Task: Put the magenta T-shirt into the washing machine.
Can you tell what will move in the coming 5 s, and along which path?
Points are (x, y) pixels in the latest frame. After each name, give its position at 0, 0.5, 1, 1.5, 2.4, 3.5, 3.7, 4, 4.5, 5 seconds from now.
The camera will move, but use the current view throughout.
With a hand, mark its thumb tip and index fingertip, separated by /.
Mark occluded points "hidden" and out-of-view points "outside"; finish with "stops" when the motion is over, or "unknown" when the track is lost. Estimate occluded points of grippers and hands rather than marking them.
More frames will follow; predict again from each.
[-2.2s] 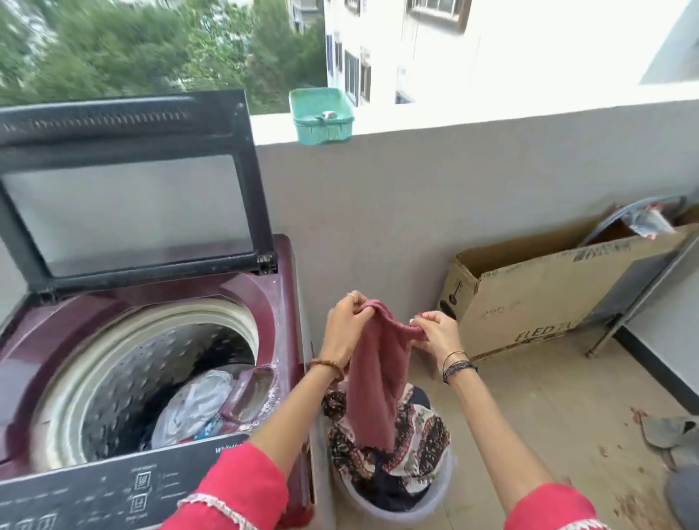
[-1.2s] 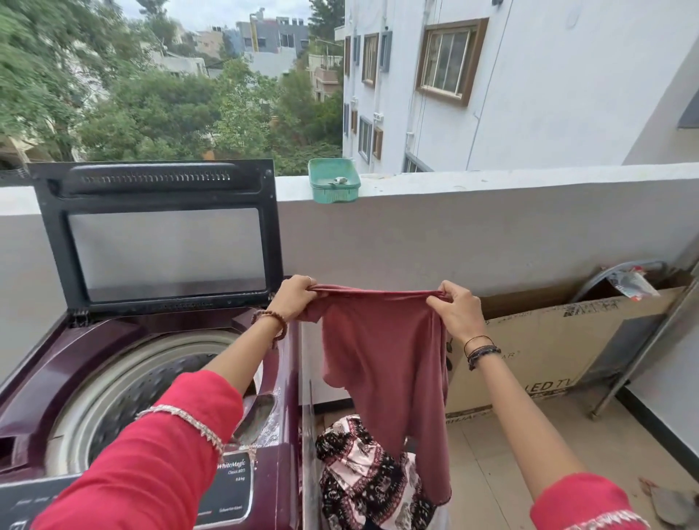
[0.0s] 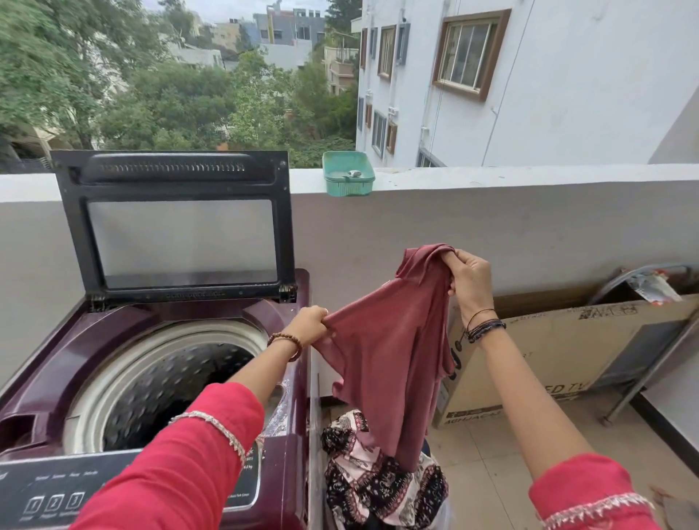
magenta sleeveless T-shirt: (393, 350) (376, 378) (374, 384) (379, 367) (385, 366) (382, 390) (378, 391) (379, 399) stops
left hand: (334, 335)/(327, 336) (359, 281)/(390, 282) (389, 285)/(389, 289) (355, 329)/(351, 345) (332, 253)/(337, 255) (315, 271)/(316, 275) (321, 268)/(323, 271) (341, 281)/(346, 274) (393, 299)/(394, 309) (384, 289)/(379, 299)
right hand: (440, 248)/(438, 264) (399, 309)/(391, 309) (391, 306)/(388, 290) (405, 272)/(410, 282) (451, 280)/(458, 287) (415, 283)/(430, 280) (424, 285)/(432, 277) (423, 302)/(428, 299) (397, 306)/(403, 288) (395, 321)/(394, 315)

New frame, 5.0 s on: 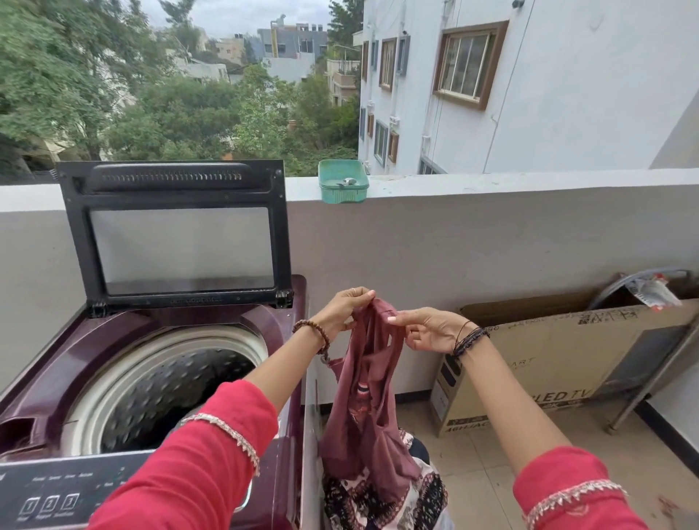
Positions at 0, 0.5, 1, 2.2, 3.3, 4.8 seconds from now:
magenta sleeveless T-shirt: (367, 404) (374, 388) (363, 370) (155, 130) (101, 219) (188, 406)
left hand: (375, 292)/(370, 303) (347, 275)/(351, 256) (290, 239)/(295, 237) outside outside (123, 343)/(115, 353)
right hand: (385, 323)/(384, 318) (409, 258)/(410, 261) (422, 220)/(417, 232) outside (112, 13)/outside (185, 332)/(189, 338)

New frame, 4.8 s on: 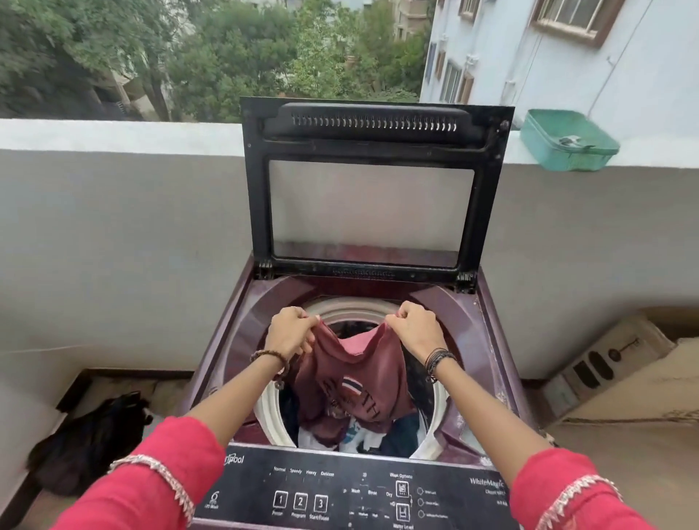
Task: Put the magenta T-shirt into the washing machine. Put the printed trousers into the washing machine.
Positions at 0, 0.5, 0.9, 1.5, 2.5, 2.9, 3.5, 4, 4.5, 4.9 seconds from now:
elephant-print trousers: (548, 472) (548, 472) (548, 472) (548, 472) (528, 480) (540, 469) (595, 435) (676, 445) outside outside
left hand: (316, 320)/(312, 331) (364, 348)/(364, 354) (513, 361)/(511, 367) (574, 416)/(564, 417) (536, 444)/(531, 434) (550, 408)/(555, 408) (579, 340)/(588, 343) (604, 300)/(597, 298) (686, 259)/outside outside
right hand: (389, 318)/(400, 327) (398, 338)/(401, 351) (532, 348)/(534, 358) (632, 435)/(630, 445) (562, 448)/(553, 437) (550, 441)/(547, 434) (612, 418)/(612, 420) outside outside outside

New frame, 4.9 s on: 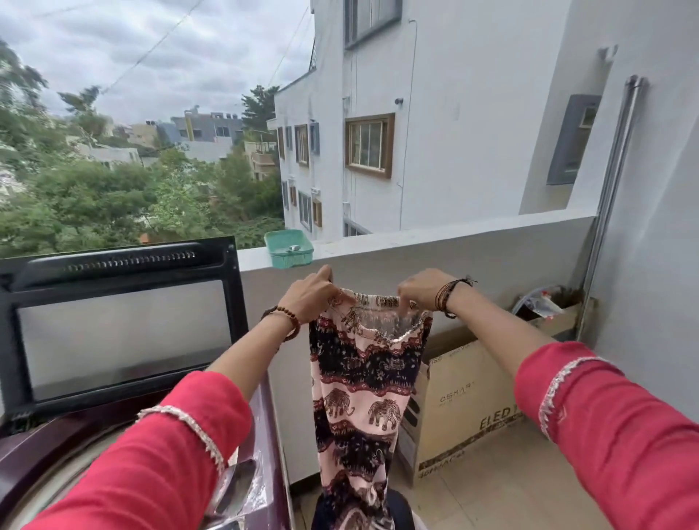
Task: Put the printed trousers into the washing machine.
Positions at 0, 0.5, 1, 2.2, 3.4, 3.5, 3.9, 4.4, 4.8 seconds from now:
elephant-print trousers: (363, 404) (371, 382) (384, 368) (367, 350) (336, 279) (328, 261) (270, 238) (180, 216) (86, 161)
left hand: (339, 296)/(353, 294) (312, 306)/(311, 304) (312, 285)/(325, 283) (289, 246)/(297, 246) (281, 197)/(290, 165) (259, 185)/(274, 142) (146, 124)/(198, 85) outside/(80, 18) outside
right hand: (403, 315)/(400, 313) (408, 251)/(416, 253) (427, 246)/(420, 252) (420, 239)/(424, 239) (370, 183)/(373, 153) (353, 179)/(346, 148) (310, 156)/(273, 125) (237, 118)/(190, 89) (161, 65)/(93, 15)

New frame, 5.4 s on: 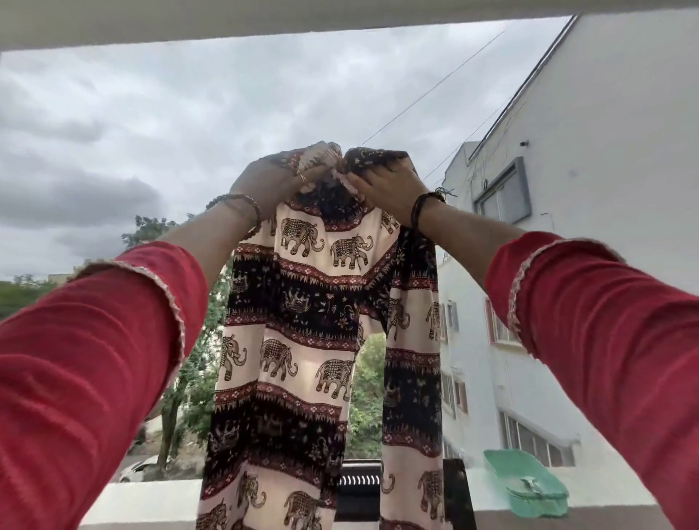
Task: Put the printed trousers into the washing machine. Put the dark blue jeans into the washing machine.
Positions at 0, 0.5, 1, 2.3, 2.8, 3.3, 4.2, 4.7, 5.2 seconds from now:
elephant-print trousers: (322, 328) (324, 377) (353, 473) outside outside outside outside stops
left hand: (283, 181)/(332, 158) (288, 221)/(315, 187) (319, 310)/(325, 283) (301, 513)/outside outside outside outside outside unknown
right hand: (387, 186)/(347, 161) (366, 237)/(332, 205) (359, 339)/(347, 319) (380, 471)/(411, 505) outside outside outside outside unknown

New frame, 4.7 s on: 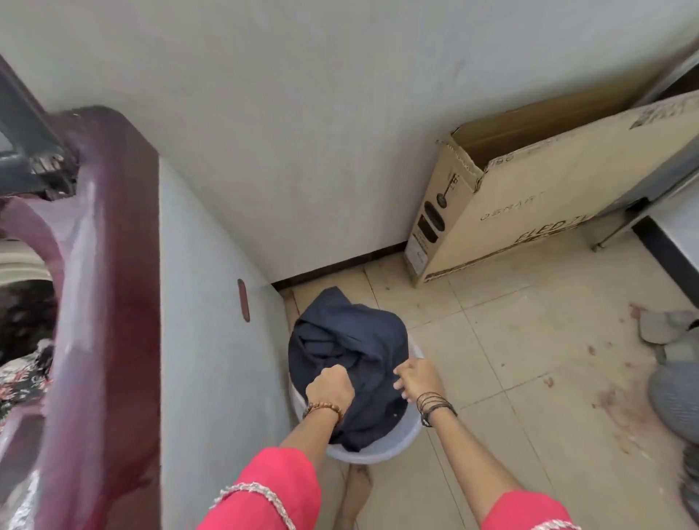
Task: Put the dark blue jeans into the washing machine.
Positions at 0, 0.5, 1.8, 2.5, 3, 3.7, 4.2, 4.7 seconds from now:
dark blue jeans: (352, 355) (352, 357) (368, 361) (363, 403) (324, 354) (345, 423) (353, 427) (443, 465)
left hand: (342, 385)/(342, 383) (371, 405)/(353, 382) (356, 292)/(350, 298) (377, 316)/(380, 278) (316, 169)/(300, 127) (439, 183)/(427, 211) (307, 240)/(380, 177) (297, 264)/(314, 227)
right hand: (401, 373)/(395, 380) (392, 388)/(387, 390) (386, 383)/(388, 383) (408, 317)/(418, 293) (465, 296)/(458, 305) (386, 259)/(394, 193) (401, 258)/(365, 228) (644, 155)/(638, 194)

